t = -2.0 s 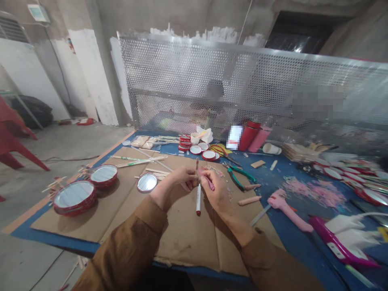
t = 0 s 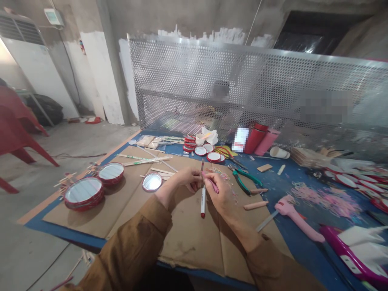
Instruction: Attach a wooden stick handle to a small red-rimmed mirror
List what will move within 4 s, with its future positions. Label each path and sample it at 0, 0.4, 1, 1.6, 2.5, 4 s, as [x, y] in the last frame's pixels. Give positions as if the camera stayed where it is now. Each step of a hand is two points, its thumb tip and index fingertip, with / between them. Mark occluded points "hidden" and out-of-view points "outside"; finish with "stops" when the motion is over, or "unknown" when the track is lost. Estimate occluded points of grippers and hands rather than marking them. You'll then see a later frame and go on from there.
pink pen-shaped craft knife: [214, 185] [215, 185] [213, 183] [216, 183] [217, 184] [225, 177]
right hand: [207, 179]/[204, 178] [208, 178]/[205, 178] [207, 179]/[204, 177] [210, 177]/[207, 175] [210, 177]/[207, 177] [220, 172]/[216, 171]

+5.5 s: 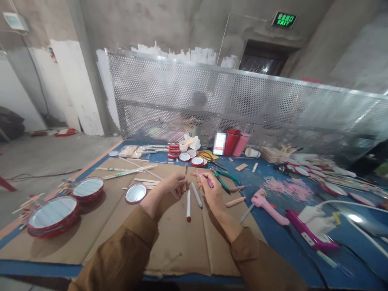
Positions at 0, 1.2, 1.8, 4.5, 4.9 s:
pink pen-shaped craft knife: [207, 180] [208, 180] [207, 182] [288, 195] [193, 191]
right hand: [201, 174]/[199, 177] [202, 175]/[200, 176] [200, 176]/[197, 179] [268, 186]/[266, 186] [187, 190]/[184, 189]

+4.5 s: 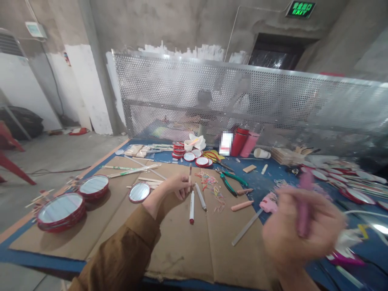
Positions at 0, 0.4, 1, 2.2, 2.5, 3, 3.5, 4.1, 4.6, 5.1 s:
pink pen-shaped craft knife: [304, 204] [196, 193] [206, 187] [203, 187] stops
right hand: [279, 192]/[277, 191] [191, 191]/[187, 191] [198, 182]/[195, 182] [197, 182]/[193, 182] stops

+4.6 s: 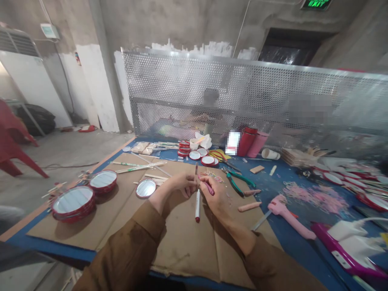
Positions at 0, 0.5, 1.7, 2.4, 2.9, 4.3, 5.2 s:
pink pen-shaped craft knife: [209, 188] [208, 187] [213, 188] [219, 187] [217, 193] [206, 190] [206, 189]
right hand: [202, 182]/[199, 182] [202, 182]/[198, 183] [206, 182]/[203, 182] [212, 180]/[208, 179] [206, 187]/[201, 186] [197, 185]/[194, 183] [199, 184]/[196, 182]

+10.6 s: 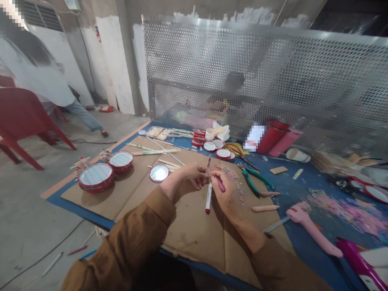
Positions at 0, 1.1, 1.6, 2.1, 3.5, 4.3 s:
pink pen-shaped craft knife: [219, 183] [218, 183] [219, 182] [223, 188] [212, 187] [210, 190]
right hand: [213, 178]/[209, 175] [211, 177]/[208, 174] [213, 177]/[209, 174] [214, 179]/[209, 178] [207, 191]/[203, 192] [205, 193]/[201, 193]

